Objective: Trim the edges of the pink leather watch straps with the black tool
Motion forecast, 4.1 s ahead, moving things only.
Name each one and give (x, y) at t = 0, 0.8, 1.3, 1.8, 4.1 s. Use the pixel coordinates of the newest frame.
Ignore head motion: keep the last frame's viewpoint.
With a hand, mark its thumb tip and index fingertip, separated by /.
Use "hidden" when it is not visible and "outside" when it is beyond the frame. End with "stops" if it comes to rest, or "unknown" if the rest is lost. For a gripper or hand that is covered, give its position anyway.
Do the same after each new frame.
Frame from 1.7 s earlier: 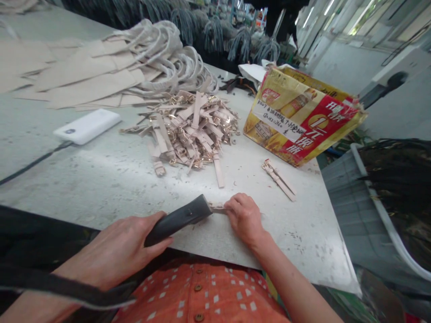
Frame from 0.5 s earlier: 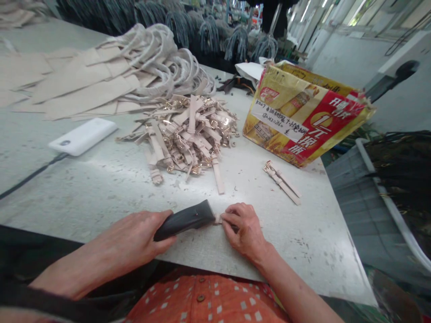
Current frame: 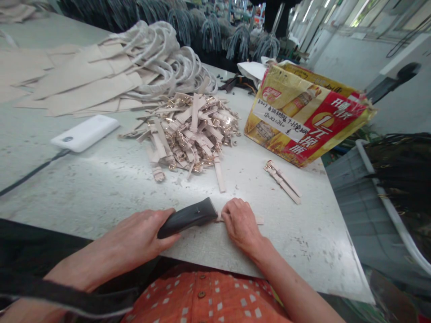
black handheld trimmer: (189, 218) (193, 227) (206, 218) (205, 219) hidden
pink leather buckle strap: (236, 220) (231, 220) (234, 215) (232, 213) (280, 190)
pink leather buckle strap: (220, 174) (220, 174) (220, 174) (220, 174) (235, 203)
left hand: (178, 233)/(174, 236) (177, 242)/(174, 243) (189, 230)/(188, 227) (185, 231)/(186, 227) unknown
right hand: (224, 213)/(222, 218) (225, 224)/(222, 218) (231, 225)/(224, 217) (230, 223)/(223, 216) (256, 217)/(246, 217)

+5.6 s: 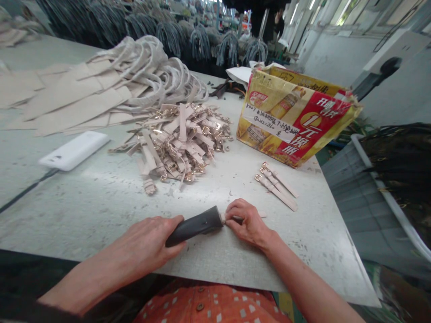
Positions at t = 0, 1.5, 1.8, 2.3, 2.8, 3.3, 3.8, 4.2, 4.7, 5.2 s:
black handheld trimmer: (195, 225) (191, 222) (199, 223) (190, 224) (190, 223) (177, 234) (179, 237) (177, 239) (187, 236) (197, 233)
pink leather buckle strap: (237, 217) (231, 217) (233, 218) (233, 217) (229, 217) (223, 224) (227, 220) (227, 222) (225, 223) (224, 223)
left hand: (181, 242)/(180, 237) (179, 236)/(178, 234) (186, 237)/(184, 236) (179, 240)/(177, 234) (179, 239)/(178, 238) (166, 251)/(164, 250) (167, 255)/(164, 253) (165, 256)/(161, 257) (174, 253)/(170, 255) (179, 249)/(177, 248)
right hand: (226, 221)/(225, 225) (229, 221)/(222, 221) (230, 220)/(223, 221) (229, 221)/(223, 220) (228, 221)/(220, 220) (214, 230)/(212, 227) (211, 226)/(212, 231) (214, 226)/(214, 232) (217, 223)/(214, 231) (219, 215)/(217, 220)

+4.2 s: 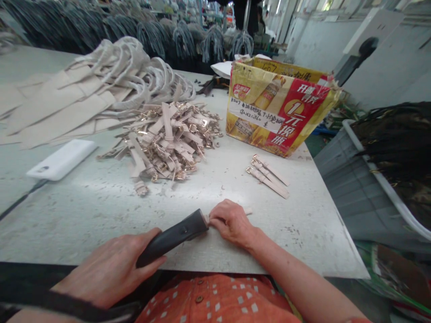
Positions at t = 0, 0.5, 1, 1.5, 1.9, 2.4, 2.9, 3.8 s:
black handheld trimmer: (174, 237) (182, 232) (192, 229) (182, 231) (184, 230) (198, 221) (188, 227) (190, 216)
left hand: (162, 254)/(159, 255) (169, 250)/(167, 252) (174, 245)/(173, 245) (170, 244)/(169, 245) (167, 246)/(165, 244) (182, 235)/(180, 234) (174, 239)/(171, 239) (176, 232)/(173, 232)
right hand: (210, 221)/(209, 227) (212, 218)/(210, 226) (214, 210)/(212, 215) (219, 227)/(209, 218) (218, 223)/(214, 218) (226, 222)/(216, 200) (225, 223)/(216, 205) (220, 221)/(217, 216)

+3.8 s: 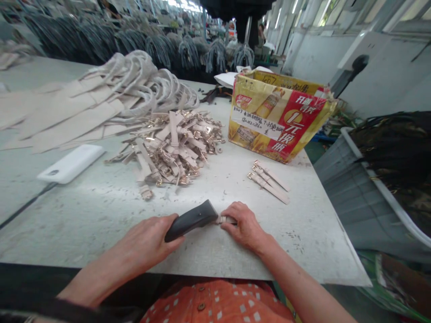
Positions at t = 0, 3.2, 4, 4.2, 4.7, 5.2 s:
black handheld trimmer: (192, 220) hidden (165, 253) (164, 259) (171, 260) (170, 272)
pink leather buckle strap: hidden (210, 186) (213, 213) (217, 224) (213, 236) (213, 236)
pink leather buckle strap: hidden hidden (166, 220) (166, 220) (180, 220) (183, 203)
pile of pink buckle straps: (170, 146) (169, 156) (176, 157) stops
right hand: (222, 225)/(218, 221) (217, 186)/(205, 179) (217, 211)/(213, 211) (219, 220)/(216, 219) (199, 219)/(195, 224) (185, 206)/(181, 209)

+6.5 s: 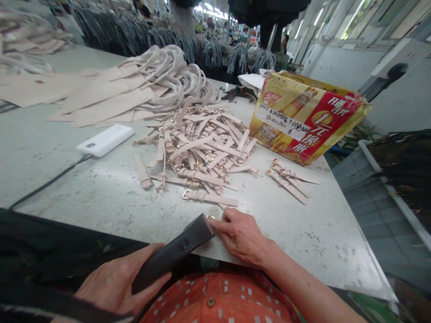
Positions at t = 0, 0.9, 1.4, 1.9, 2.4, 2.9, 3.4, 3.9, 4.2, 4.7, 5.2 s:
black handheld trimmer: (175, 252) (192, 238) (206, 242) (204, 234) (212, 223) (182, 229) (186, 242) (191, 237) (186, 237) (185, 236) (190, 229)
pink leather buckle strap: (228, 226) (234, 229) (239, 231) (242, 228) (246, 226) (230, 224) (230, 228) (233, 228) (236, 229) stops
left hand: (165, 268)/(170, 258) (177, 256)/(177, 250) (187, 257)/(185, 260) (186, 250)/(188, 241) (196, 238)/(192, 240) (171, 246)/(167, 251) (171, 259)/(171, 257) (176, 255)/(176, 251) (166, 253)/(170, 245) (168, 252)/(172, 245) (176, 248)/(175, 243)
right hand: (215, 229)/(206, 225) (229, 234)/(224, 229) (234, 236)/(225, 234) (236, 232)/(231, 227) (238, 230)/(233, 225) (230, 223)/(228, 229) (224, 230)/(223, 230) (220, 230)/(219, 233) (223, 228)/(222, 233) (223, 215)/(222, 221) (228, 214)/(223, 217)

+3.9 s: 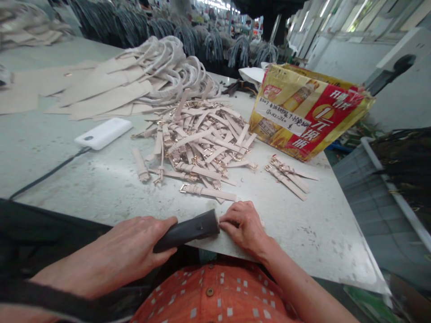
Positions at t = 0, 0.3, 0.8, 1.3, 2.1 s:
black handheld trimmer: (188, 231) (183, 231) (182, 229) (187, 222) (187, 220)
left hand: (172, 247)/(173, 244) (163, 245)/(168, 238) (165, 244)/(169, 238) (173, 240)/(173, 236) (171, 238)/(168, 237)
right hand: (217, 224)/(216, 227) (220, 223)/(219, 227) (220, 209)/(219, 216) (226, 209)/(221, 212) (231, 221)/(223, 213)

